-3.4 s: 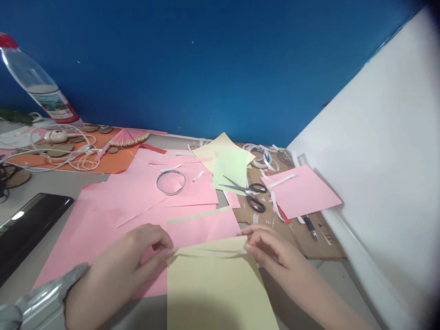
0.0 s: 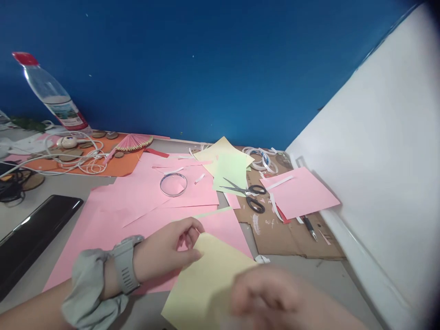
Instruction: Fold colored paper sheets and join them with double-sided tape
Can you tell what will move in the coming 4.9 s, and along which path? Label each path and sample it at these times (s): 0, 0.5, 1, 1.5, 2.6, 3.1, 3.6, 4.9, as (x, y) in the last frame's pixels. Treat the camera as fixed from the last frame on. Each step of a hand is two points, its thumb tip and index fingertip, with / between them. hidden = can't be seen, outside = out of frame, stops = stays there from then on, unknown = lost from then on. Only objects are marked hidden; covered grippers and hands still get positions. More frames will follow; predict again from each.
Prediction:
pale yellow paper sheet: (210, 284) (208, 276) (211, 277) (213, 276) stops
left hand: (198, 255)/(202, 241) (201, 227)/(198, 247) (200, 227)/(212, 223) stops
right hand: (247, 316)/(241, 325) (211, 235)/(213, 252) (205, 224)/(208, 238) stops

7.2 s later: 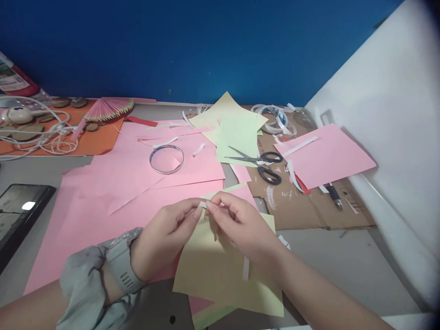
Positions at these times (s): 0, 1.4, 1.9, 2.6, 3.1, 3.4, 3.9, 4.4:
left hand: (204, 208)/(217, 202) (202, 203)/(210, 211) (198, 203)/(214, 206) stops

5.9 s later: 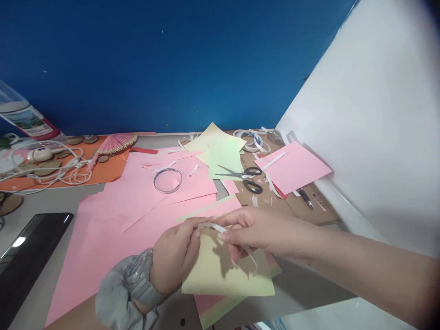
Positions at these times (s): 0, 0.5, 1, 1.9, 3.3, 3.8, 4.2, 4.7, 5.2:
pale yellow paper sheet: (225, 261) (223, 251) (219, 270) (222, 262) (222, 262) (222, 262) (219, 268) (226, 261) (232, 260)
white double-sided tape strip: (237, 240) (228, 222) (217, 233) (215, 225) (237, 287) (236, 268) (234, 252) (233, 236) (228, 233)
left hand: (197, 227)/(206, 220) (192, 212)/(201, 209) (179, 254)/(186, 223) (188, 263)/(194, 233) (199, 271)/(193, 290) (238, 298)/(235, 303) (190, 237)/(189, 231) (203, 220)/(205, 228) (199, 219)/(212, 216)
right hand: (218, 236)/(211, 240) (230, 221)/(244, 230) (221, 231)/(231, 243) (218, 215)/(227, 233) (265, 250)/(274, 270) unknown

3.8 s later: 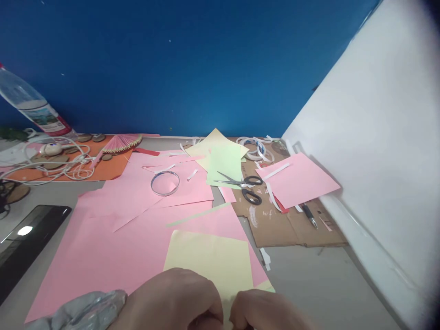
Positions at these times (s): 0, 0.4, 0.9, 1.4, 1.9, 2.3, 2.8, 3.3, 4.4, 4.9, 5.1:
pale yellow paper sheet: (210, 270) (206, 280) (214, 273) (220, 273) (223, 273) (222, 273) (222, 274) (222, 274) (225, 265) (225, 270) (226, 271)
white double-sided tape strip: (219, 283) (219, 266) (219, 249) (216, 244) (211, 233) stops
left hand: (215, 319)/(214, 324) (179, 244)/(178, 237) (193, 228)/(195, 236) (189, 226)/(204, 224) (190, 224)/(203, 229) (191, 225)/(204, 227) (190, 225)/(203, 226) (192, 226)/(204, 225) (193, 228)/(202, 224) (195, 230)/(205, 224) (195, 232)/(206, 224)

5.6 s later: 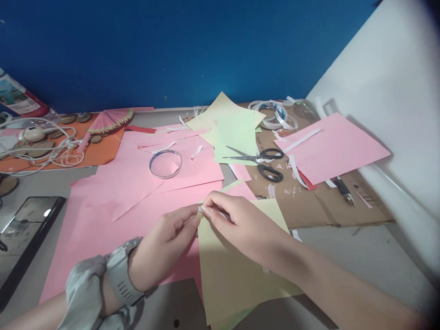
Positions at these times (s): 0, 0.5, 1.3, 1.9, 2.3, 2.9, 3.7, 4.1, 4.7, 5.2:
pale yellow paper sheet: (243, 258) (243, 257) (241, 256) (242, 257) (241, 256) (239, 271) (239, 279) (238, 281) (228, 280) (223, 274)
white double-sided tape strip: (226, 218) (226, 217) (222, 220) (221, 219) (220, 220) (222, 226) (238, 242) (229, 232) (229, 230) (216, 229)
left hand: (205, 218)/(219, 210) (205, 216)/(219, 211) (201, 215)/(209, 218) (202, 214)/(211, 217) (199, 211)/(210, 218) (193, 214)/(187, 232) (194, 222)/(191, 241) (191, 221)/(187, 241) (176, 221)/(169, 247) (173, 261)/(175, 223)
right hand: (210, 206)/(221, 222) (209, 207)/(220, 222) (209, 209)/(213, 224) (209, 211)/(214, 223) (209, 211)/(216, 225) (208, 217)/(218, 235) (214, 225)/(234, 255) (226, 236)/(228, 249) (249, 222)/(257, 242) (232, 221)/(245, 237)

